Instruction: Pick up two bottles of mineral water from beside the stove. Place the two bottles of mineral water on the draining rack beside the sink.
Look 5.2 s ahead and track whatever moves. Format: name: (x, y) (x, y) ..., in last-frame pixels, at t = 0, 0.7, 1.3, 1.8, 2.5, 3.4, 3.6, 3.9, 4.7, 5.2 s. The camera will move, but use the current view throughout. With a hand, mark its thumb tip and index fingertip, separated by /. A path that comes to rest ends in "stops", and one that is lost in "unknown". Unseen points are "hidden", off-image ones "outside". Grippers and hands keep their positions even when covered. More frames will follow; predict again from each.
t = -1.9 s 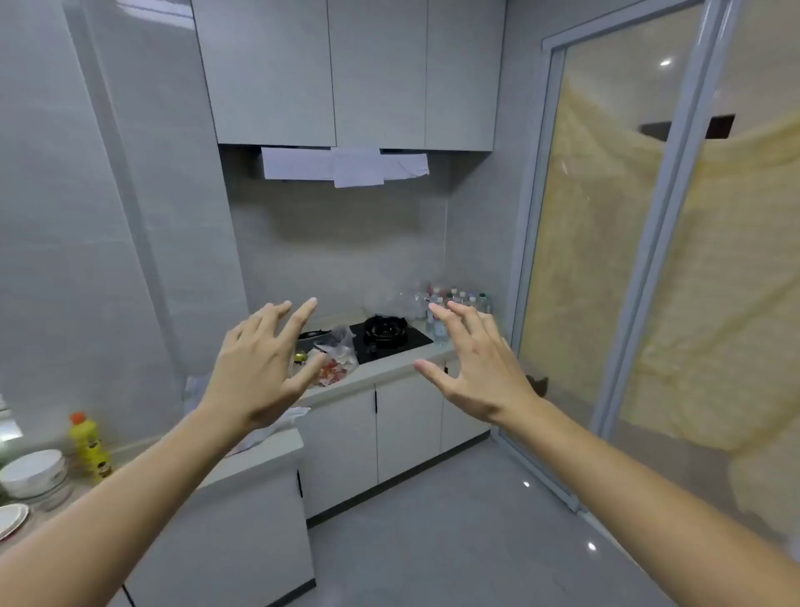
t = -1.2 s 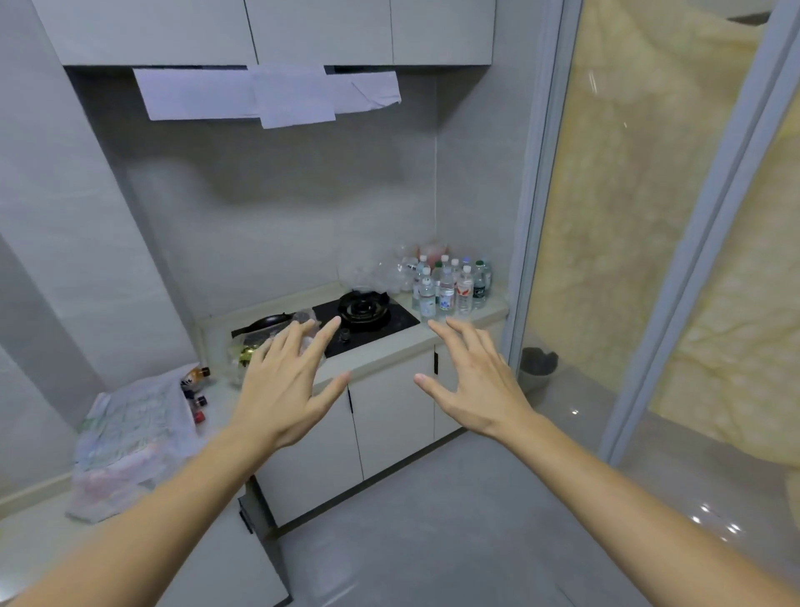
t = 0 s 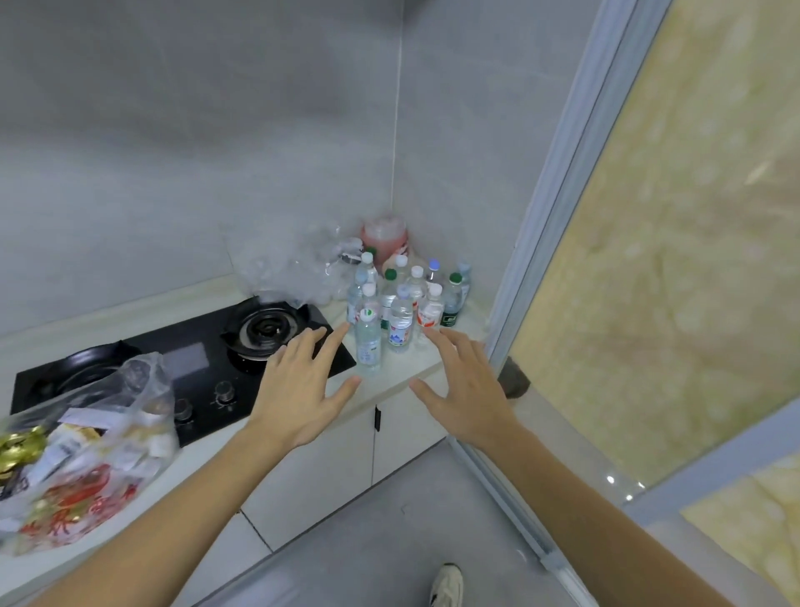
pale green water bottle with white-green cap: (368, 340) (368, 340) (371, 338) (330, 362) (312, 377) (266, 373) (229, 400) outside hidden hidden
blue-label water bottle with lavender cap: (400, 320) (400, 320) (396, 322) (365, 346) (355, 357) (302, 337) (256, 355) (129, 483) hidden hidden
left hand: (356, 374)/(341, 324) (376, 319)/(360, 300) (369, 323)/(365, 319) (326, 345)/(320, 342) (333, 371)/(311, 355) (305, 368)/(283, 362) (284, 383)/(250, 384) (187, 594)/outside unknown
right hand: (412, 375)/(429, 328) (410, 306)/(410, 279) (404, 303)/(402, 296) (366, 321)/(367, 317) (353, 361)/(350, 339) (316, 350)/(302, 332) (282, 371)/(264, 351) (179, 514)/(141, 490) unknown

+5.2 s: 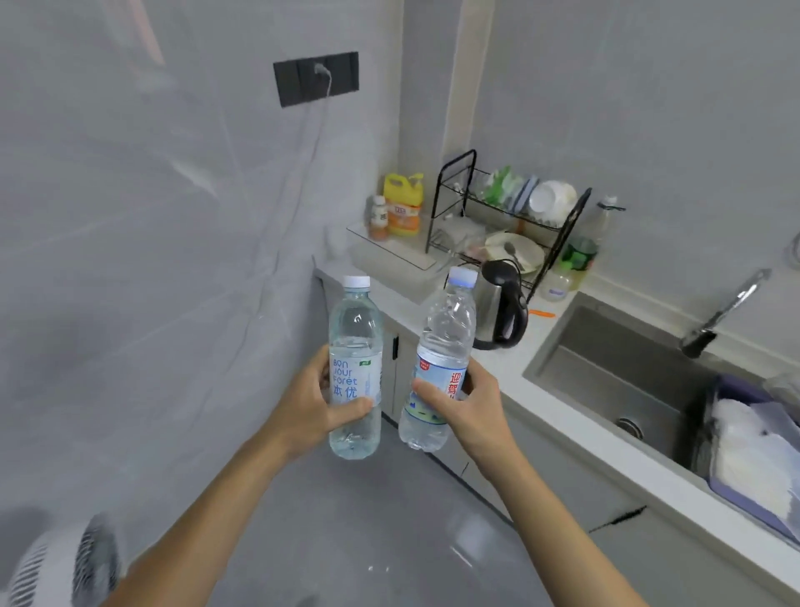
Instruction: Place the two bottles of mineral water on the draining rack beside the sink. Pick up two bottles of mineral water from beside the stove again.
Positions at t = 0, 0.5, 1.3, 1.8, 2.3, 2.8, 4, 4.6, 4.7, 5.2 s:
pale green water bottle with white-green cap: (355, 370) (339, 248) (411, 213) (425, 235) (428, 238) (431, 239) (433, 235) (440, 237) stops
blue-label water bottle with lavender cap: (440, 360) (395, 250) (446, 217) (445, 234) (447, 247) stops
left hand: (374, 404)/(362, 356) (344, 253)/(341, 231) (412, 220)/(414, 198) (424, 229)/(430, 221) (428, 231)/(432, 222) (433, 230)/(438, 219) (438, 222)/(436, 213) (441, 199)/(448, 191) (455, 196)/(465, 187) (588, 274)/(628, 259)
right hand: (417, 387)/(428, 368) (371, 254)/(385, 243) (427, 215)/(445, 209) (424, 227)/(448, 222) (431, 236)/(452, 234) (438, 231)/(453, 224) (447, 229)/(455, 221) (450, 208)/(468, 205) (461, 202)/(481, 199) (592, 291)/(640, 300)

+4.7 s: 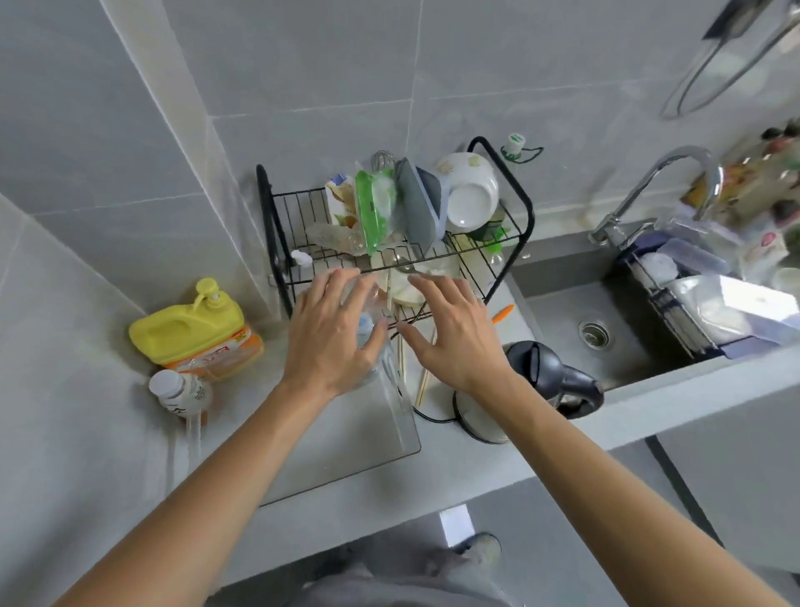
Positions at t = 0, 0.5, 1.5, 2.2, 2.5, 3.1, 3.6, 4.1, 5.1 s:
left hand: (382, 319)/(370, 281) outside outside unknown
right hand: (400, 321)/(413, 282) outside outside unknown

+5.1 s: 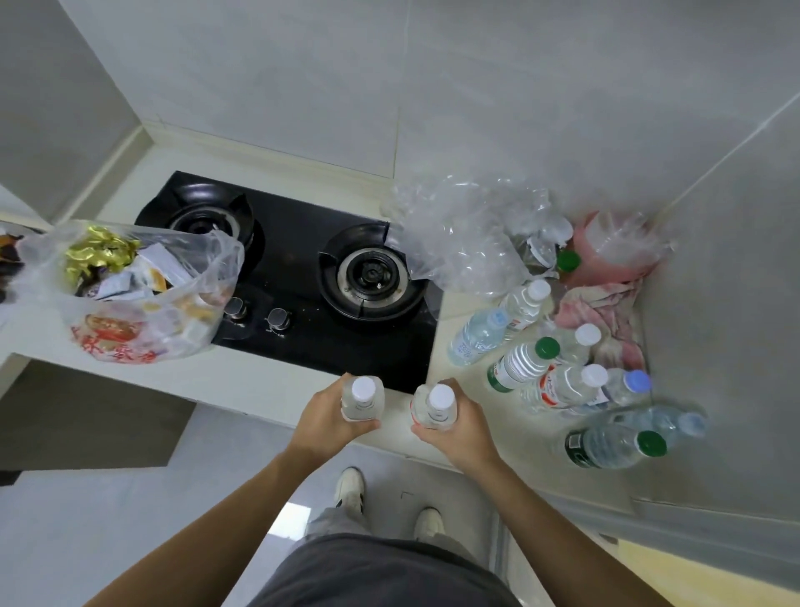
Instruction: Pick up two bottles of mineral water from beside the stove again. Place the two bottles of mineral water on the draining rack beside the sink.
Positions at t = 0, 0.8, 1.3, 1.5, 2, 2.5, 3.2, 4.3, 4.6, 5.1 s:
red-label water bottle with white cap: (361, 399) outside outside hidden hidden hidden hidden hidden hidden hidden
red-label water bottle with white cap: (434, 407) (84, 537) outside hidden hidden hidden hidden hidden hidden hidden
left hand: (381, 427)/(369, 392) outside unknown
right hand: (413, 431)/(432, 400) outside/(18, 534) unknown

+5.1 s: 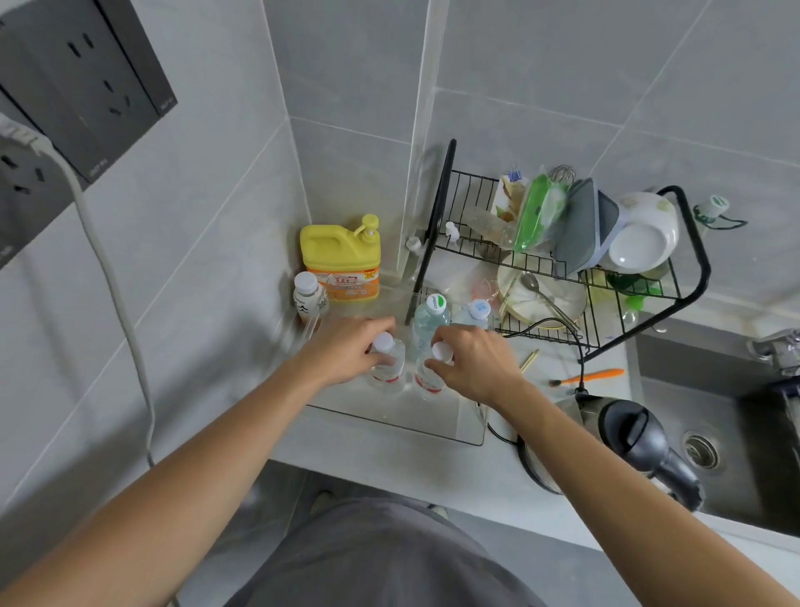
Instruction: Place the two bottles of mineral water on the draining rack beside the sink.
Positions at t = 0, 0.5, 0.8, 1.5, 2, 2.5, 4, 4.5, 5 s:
red-label water bottle with white cap: (386, 360) (340, 324) (352, 305) (363, 301) (363, 304) stops
red-label water bottle with white cap: (432, 368) (382, 326) (388, 311) (398, 313) stops
left hand: (397, 359)/(387, 340) (354, 316)/(356, 295) (364, 302)/(358, 291) (371, 295)/(372, 287) (368, 299)/(373, 288) (370, 296)/(371, 290) (370, 300)/(368, 291) (370, 298)/(369, 289) (373, 299)/(367, 275)
right hand: (427, 358)/(440, 346) (378, 310)/(383, 290) (386, 297)/(387, 277) (396, 298)/(402, 277) (398, 299)/(408, 285) (427, 320)/(430, 293) (410, 308)/(415, 286) (425, 323)/(438, 300) (423, 311)/(434, 288)

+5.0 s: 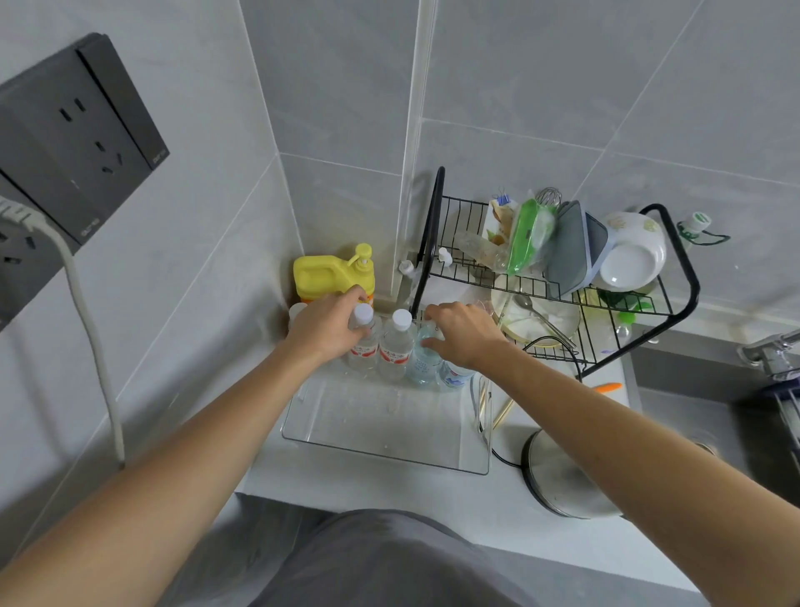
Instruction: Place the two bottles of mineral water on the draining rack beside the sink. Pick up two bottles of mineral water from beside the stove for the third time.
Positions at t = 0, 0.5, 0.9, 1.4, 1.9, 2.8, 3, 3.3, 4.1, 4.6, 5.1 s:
red-label water bottle with white cap: (362, 340) (416, 359) (484, 384) hidden hidden hidden hidden hidden hidden hidden hidden
left hand: (370, 330)/(362, 306) (462, 311)/(458, 261) outside unknown
right hand: (421, 339)/(430, 314) (517, 328)/(524, 312) outside unknown

